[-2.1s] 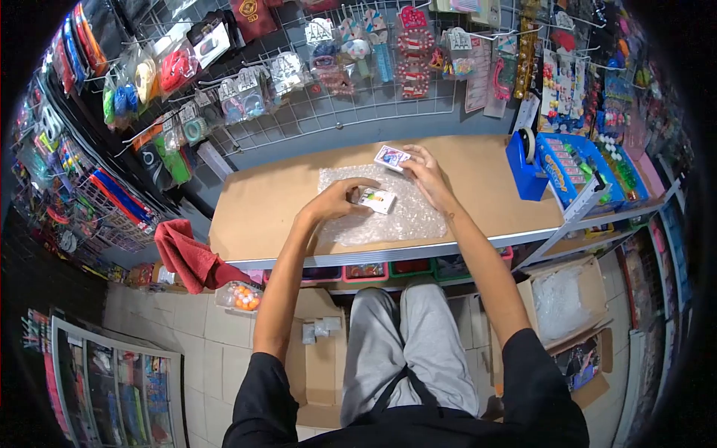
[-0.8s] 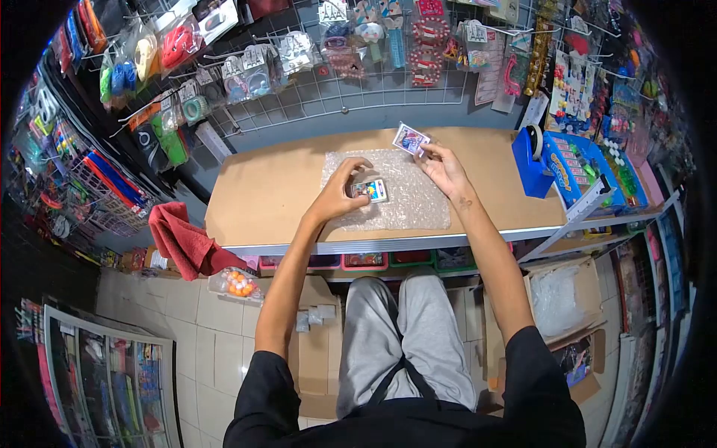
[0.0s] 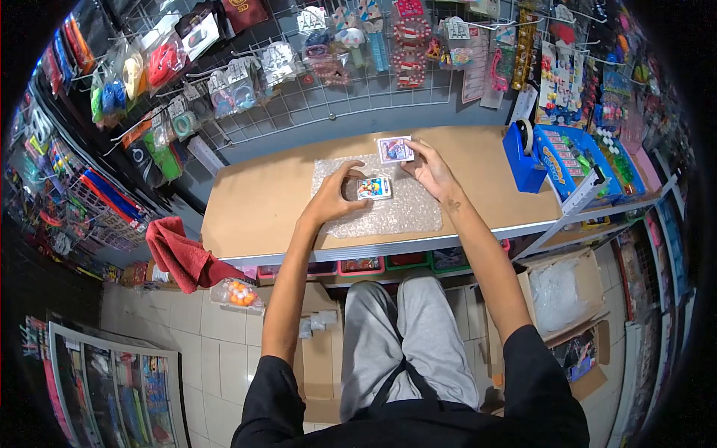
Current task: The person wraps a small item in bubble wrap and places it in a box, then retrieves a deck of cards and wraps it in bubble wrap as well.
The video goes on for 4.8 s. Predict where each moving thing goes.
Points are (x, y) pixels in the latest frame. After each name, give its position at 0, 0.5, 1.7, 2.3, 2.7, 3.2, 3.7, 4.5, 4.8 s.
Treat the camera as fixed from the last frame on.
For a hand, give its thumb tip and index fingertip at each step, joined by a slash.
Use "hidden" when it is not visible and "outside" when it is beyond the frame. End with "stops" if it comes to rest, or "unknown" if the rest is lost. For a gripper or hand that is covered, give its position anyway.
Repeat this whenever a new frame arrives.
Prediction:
card deck with blue-purple picture and pink back: (395, 150) (361, 185) (371, 185) (371, 185) (371, 185) (370, 187) (365, 189) (369, 186) (371, 187)
white card deck with colorful picture: (374, 188) (360, 194) hidden hidden hidden hidden hidden hidden hidden
left hand: (368, 204)/(364, 165) (371, 204)/(365, 175) (367, 205)/(364, 172) (367, 205)/(364, 177) (364, 205)/(363, 177) (365, 206)/(363, 169) (352, 188)/(348, 159) (362, 204)/(363, 187) (362, 204)/(364, 192)
right hand: (410, 143)/(404, 141) (380, 199)/(374, 181) (385, 203)/(380, 174) (383, 202)/(380, 176) (382, 203)/(379, 175) (383, 155)/(385, 143) (380, 171)/(383, 161) (383, 201)/(385, 184) (384, 205)/(384, 184)

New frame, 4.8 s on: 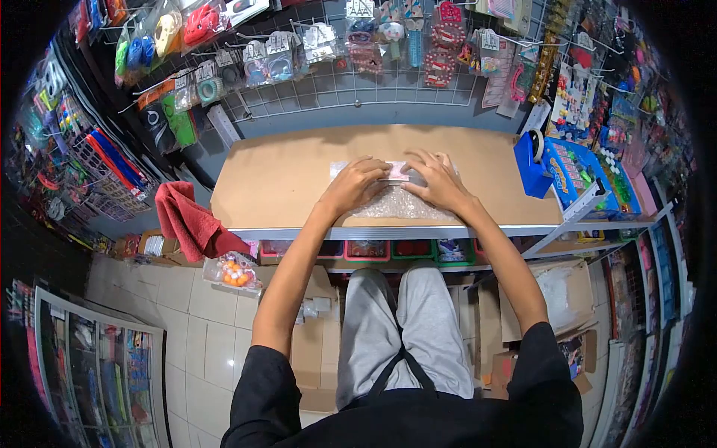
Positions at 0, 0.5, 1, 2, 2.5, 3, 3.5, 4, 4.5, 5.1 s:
bubble wrap sheet: (394, 190) (393, 189) (393, 177) (396, 180) (394, 177) (387, 216) (399, 236) (386, 235) (384, 238) (375, 240)
left hand: (384, 187)/(387, 176) (384, 186)/(388, 177) (387, 176)/(383, 179) (389, 170)/(391, 160) (372, 178)/(368, 174) (401, 210)/(408, 208) (414, 231)/(416, 231) (396, 220)/(401, 220) (397, 222)/(400, 223) (373, 212)/(383, 218)
right hand: (405, 190)/(407, 171) (404, 226)/(404, 209) (400, 192)/(403, 186) (396, 185)/(403, 167) (401, 190)/(408, 178) (415, 207)/(419, 198) (411, 208)/(411, 209) (412, 249)/(420, 242) (409, 258)/(414, 251) (427, 281)/(417, 271)

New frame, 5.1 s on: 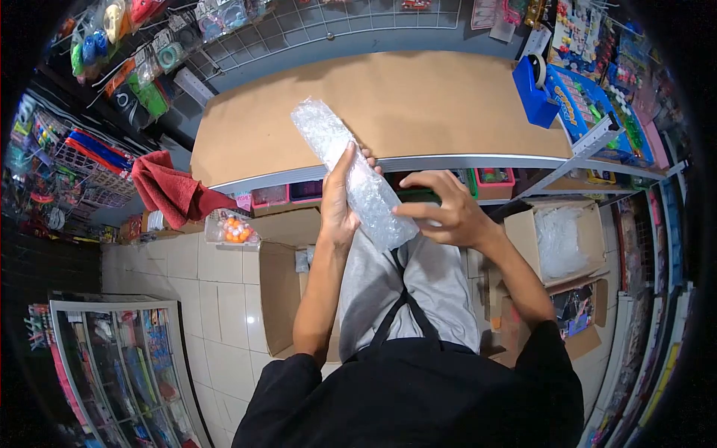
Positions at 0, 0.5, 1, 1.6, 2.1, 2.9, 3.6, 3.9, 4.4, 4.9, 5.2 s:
bubble wrap sheet: (356, 176) (359, 178) (358, 175) (356, 176) (353, 173) (381, 183) (373, 178) (375, 178) (373, 175) (374, 174) (374, 163)
left hand: (348, 144)/(361, 150) (355, 145)/(367, 151) (358, 145)/(366, 152) (370, 155)/(367, 156) (372, 154)/(368, 156) (402, 160)/(401, 163) (393, 152)/(393, 157) (396, 158)/(393, 157) stops
right hand: (417, 219)/(403, 207) (401, 234)/(398, 230) (402, 228)/(391, 221) (399, 230)/(398, 227) (398, 238)/(398, 232) (416, 226)/(403, 235) (417, 234)/(402, 230) (422, 236)/(410, 231) (416, 225)/(398, 226) (415, 224)/(397, 228) (407, 215)/(393, 207)

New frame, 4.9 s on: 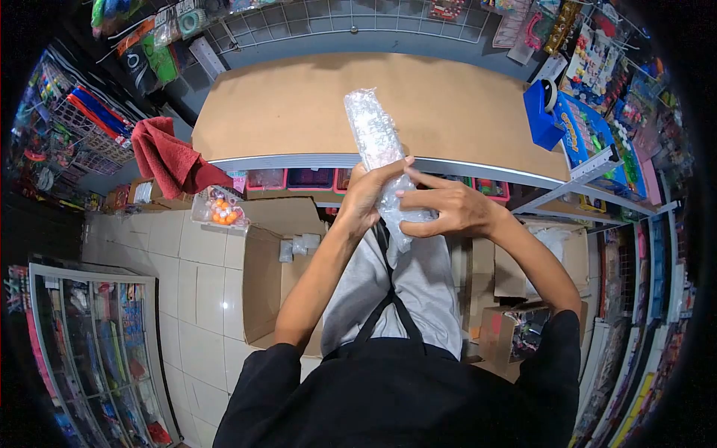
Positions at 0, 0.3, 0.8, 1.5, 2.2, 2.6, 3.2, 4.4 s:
bubble wrap sheet: (387, 168) (388, 158) (398, 154) (410, 149) (424, 140) (422, 143) (415, 144) (413, 155)
left hand: (409, 160)/(404, 157) (412, 159)/(408, 158) (387, 154)/(407, 155) (384, 150)/(391, 149) (404, 178)/(401, 180) (406, 170)/(392, 156) (412, 175)/(401, 148) (411, 180)/(394, 163)
right hand: (421, 222)/(405, 224) (413, 212)/(402, 202) (408, 190)/(410, 174) (414, 173)/(413, 164) (422, 167)/(422, 159) (421, 171)/(422, 161) (425, 174)/(450, 137) (418, 147)/(433, 142)

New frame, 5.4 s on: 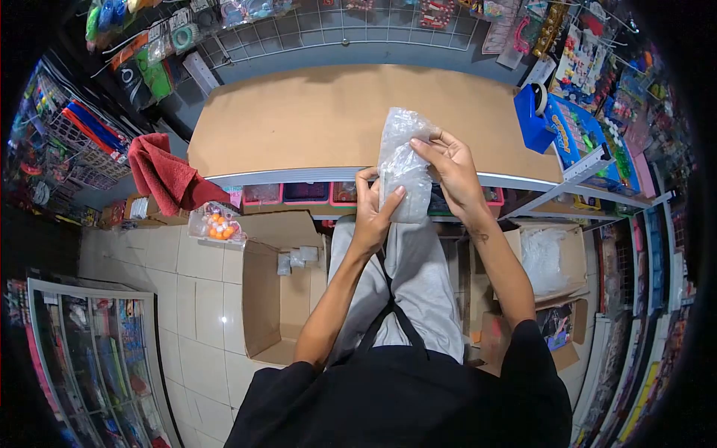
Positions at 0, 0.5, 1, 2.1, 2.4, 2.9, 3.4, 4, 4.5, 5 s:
bubble wrap sheet: (406, 166) (406, 169) (403, 176) (395, 204) (404, 212) (403, 199) (390, 180) (390, 190) (390, 196) (395, 200)
left hand: (401, 188)/(383, 170) (396, 190)/(385, 174) (393, 193)/(382, 177) (391, 189)/(393, 170) (393, 192)/(401, 173) (378, 180)/(393, 165) (380, 188)/(357, 173) (372, 183)/(371, 189) (375, 192)/(371, 195) (380, 189)/(380, 201)
right hand: (416, 144)/(415, 134) (414, 152)/(404, 149) (410, 156)/(398, 159) (419, 203)/(381, 179) (425, 209)/(393, 195) (416, 232)/(395, 207) (402, 193)/(420, 158) (395, 215)/(416, 172) (405, 208)/(417, 201) (408, 214)/(422, 200)

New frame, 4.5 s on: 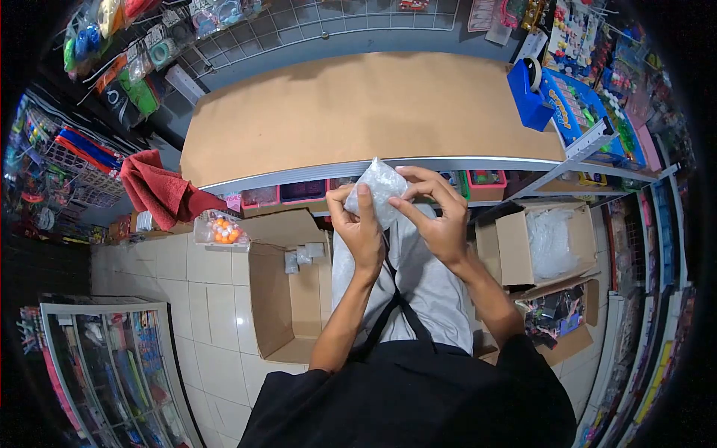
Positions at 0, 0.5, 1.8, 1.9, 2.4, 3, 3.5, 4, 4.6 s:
bubble wrap sheet: (378, 192) (384, 195) (380, 193) (381, 192) (388, 195) (405, 215) (413, 203) (372, 119) (370, 119)
left hand: (362, 188)/(359, 191) (366, 185)/(369, 196) (368, 193)/(363, 197) (371, 193)/(364, 197) (374, 188)/(354, 171) (393, 239)/(409, 196) (404, 223)/(412, 174) (368, 129)/(361, 101) (369, 129)/(360, 101)
right hand: (395, 203)/(407, 194) (398, 208)/(412, 192) (402, 193)/(403, 186) (403, 193)/(404, 184) (407, 190)/(411, 184) (414, 198)/(429, 170) (419, 179)/(430, 154) (549, 88)/(556, 102) (544, 95)/(544, 104)

